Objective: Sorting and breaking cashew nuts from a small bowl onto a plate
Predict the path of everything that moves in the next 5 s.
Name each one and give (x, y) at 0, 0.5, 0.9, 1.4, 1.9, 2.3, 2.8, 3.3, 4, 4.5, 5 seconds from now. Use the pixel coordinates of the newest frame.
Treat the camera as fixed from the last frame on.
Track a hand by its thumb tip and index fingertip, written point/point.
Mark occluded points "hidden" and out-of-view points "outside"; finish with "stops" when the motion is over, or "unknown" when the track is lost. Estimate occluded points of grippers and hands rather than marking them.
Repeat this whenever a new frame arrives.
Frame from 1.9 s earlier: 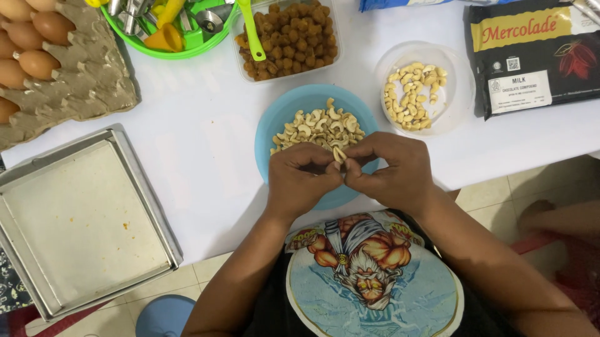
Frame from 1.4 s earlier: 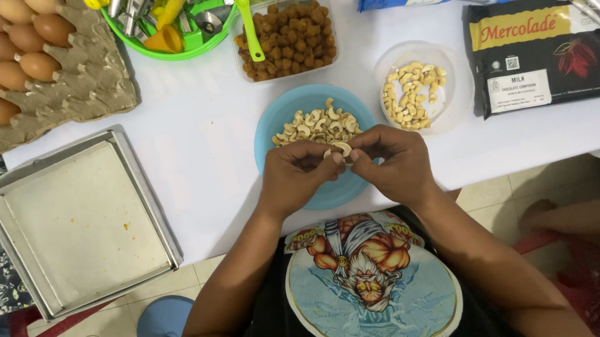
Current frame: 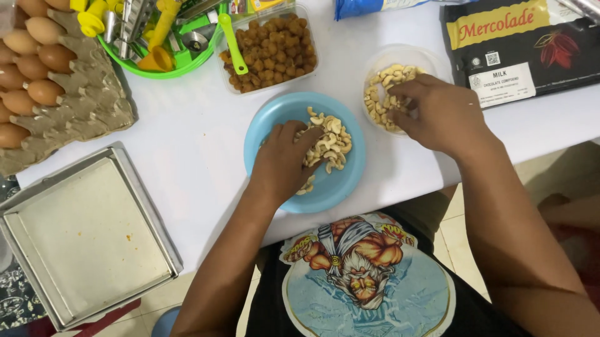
cashew nut: hidden hidden (406, 98) (370, 122) (317, 152) (318, 159) (327, 169) (330, 175) (323, 170) (322, 170) (324, 161)
pile of split cashews: (324, 143) (322, 146) (327, 141) (306, 137) stops
left hand: (320, 159)/(319, 130) (310, 152)/(323, 127) (334, 155)/(333, 125) (341, 155)/(328, 167) (319, 161)/(313, 149) (317, 165)/(315, 158) (326, 175)/(327, 174) (331, 178)/(329, 180) (325, 176)/(319, 174) (323, 175)/(319, 172) (324, 170)/(319, 164)
right hand: (393, 113)/(392, 95) (399, 114)/(395, 100) (416, 96)/(410, 89) (372, 128)/(375, 112) (327, 155)/(325, 151) (326, 159)/(323, 156) (329, 172)/(329, 170) (326, 178)/(333, 177) (324, 175)/(326, 171) (325, 172)/(325, 167) (331, 164)/(329, 161)

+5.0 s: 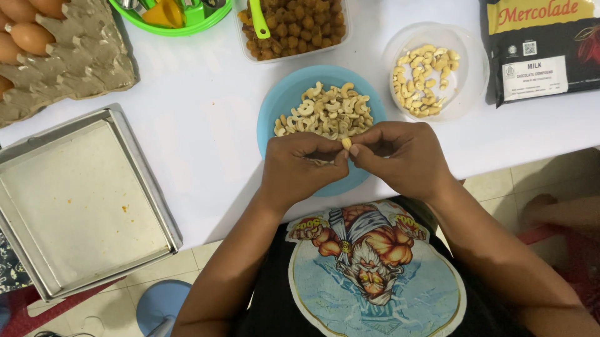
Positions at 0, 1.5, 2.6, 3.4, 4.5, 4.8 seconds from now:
pile of split cashews: (326, 115) (326, 115) (347, 118) (353, 105) (342, 82) (342, 82)
left hand: (347, 152)/(341, 146) (333, 155)/(333, 147) (329, 156)/(344, 117) (331, 126)/(348, 109) (348, 149)/(351, 114) (348, 149)/(351, 113)
right hand: (353, 147)/(352, 144) (356, 147)/(354, 147) (415, 105)/(413, 81) (461, 74)/(447, 60) (498, 22)/(490, 18) (454, 67)/(452, 62)

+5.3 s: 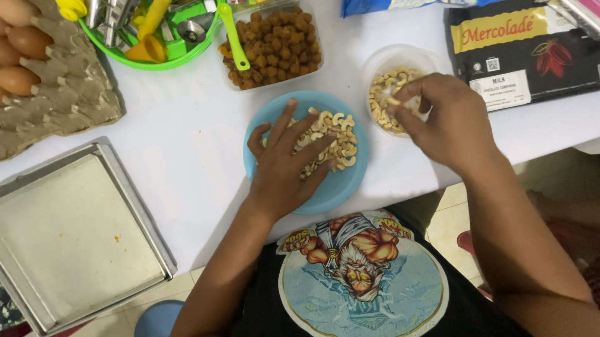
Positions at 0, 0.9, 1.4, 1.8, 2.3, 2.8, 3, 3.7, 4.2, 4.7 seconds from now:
cashew nut: (393, 101) (336, 156) (334, 156) (332, 156) (331, 157) (333, 160) (333, 160) (333, 167) (323, 172) (330, 168)
left hand: (331, 157)/(333, 139) (337, 163)/(334, 155) (336, 162)/(332, 154) (333, 163)/(331, 157) (335, 164)/(326, 160) (336, 164)/(331, 162) (336, 165)/(331, 162) (337, 173)/(327, 171) (326, 177)/(320, 174) (325, 173)/(323, 169)
right hand: (392, 111)/(400, 98) (345, 163)/(344, 160) (345, 159)/(341, 161) (340, 161)/(340, 163) (334, 161)/(337, 160) (334, 163)/(337, 162) (333, 162)/(339, 162) (337, 167)/(338, 167) (324, 170)/(328, 172) (339, 166)/(338, 167)

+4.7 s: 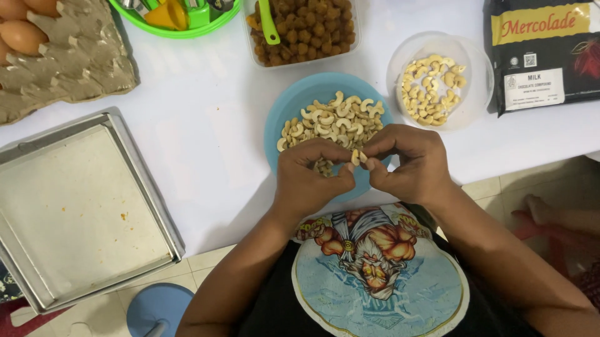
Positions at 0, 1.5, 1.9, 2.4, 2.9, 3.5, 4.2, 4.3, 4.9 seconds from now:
cashew nut: (358, 157) (348, 143) (354, 146) (355, 148) (354, 145) hidden hidden hidden hidden
pile of split cashews: (333, 124) (333, 124) (333, 124) (333, 124) (333, 124) (346, 129) (339, 130) (338, 132) (335, 142)
left hand: (353, 163)/(351, 158) (350, 147)/(347, 140) (355, 150)/(354, 144) (356, 154)/(354, 146) (345, 148)/(348, 144) (339, 166)/(346, 110) (330, 119)/(335, 94) (325, 118)/(338, 94) (288, 106)/(324, 101)
right hand: (367, 156)/(367, 156) (356, 143)/(352, 137) (356, 147)/(358, 143) (361, 148)/(360, 146) (365, 140)/(361, 140) (424, 107)/(417, 98) (357, 123)/(355, 91) (355, 119)/(350, 92) (360, 98)/(336, 94)

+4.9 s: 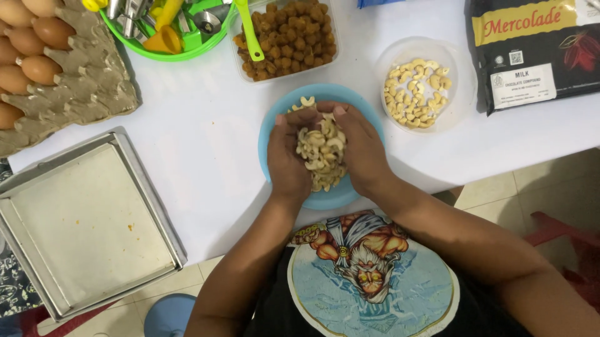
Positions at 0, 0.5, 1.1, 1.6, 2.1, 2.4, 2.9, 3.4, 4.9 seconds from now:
left hand: (276, 118)/(312, 111) (352, 218)/(368, 131) (364, 246)/(365, 260) (377, 224)/(363, 229) (378, 233)/(384, 215) (380, 211)/(355, 225) (336, 269)/(348, 140) (433, 313)/(483, 205) outside
right hand: (342, 107)/(322, 105) (361, 149)/(345, 88) (388, 221)/(295, 210) (367, 223)/(281, 210) (389, 223)/(303, 215) (387, 205)/(290, 200) (328, 232)/(319, 191) (325, 208)/(300, 142) outside/(81, 236)

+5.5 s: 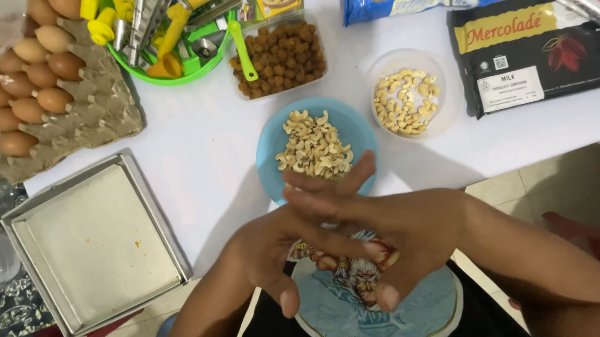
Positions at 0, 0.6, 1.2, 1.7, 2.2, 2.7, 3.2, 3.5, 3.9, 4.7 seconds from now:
left hand: (288, 306)/(367, 253) outside (307, 289)/(328, 232) (342, 328)/(382, 300) (337, 309)/(377, 298) (336, 271)/(341, 269) (291, 236)/(300, 236) (290, 224)/(304, 221) (331, 200)/(317, 199) (314, 161)/(325, 156)
right hand: (387, 292)/(290, 189) (370, 291)/(285, 243) (346, 231)/(325, 162) (320, 285)/(282, 209) (316, 286)/(276, 212) (320, 255)/(287, 227) (395, 108)/(390, 83) (399, 112)/(390, 100) (398, 107)/(402, 101) (406, 102)/(406, 86)

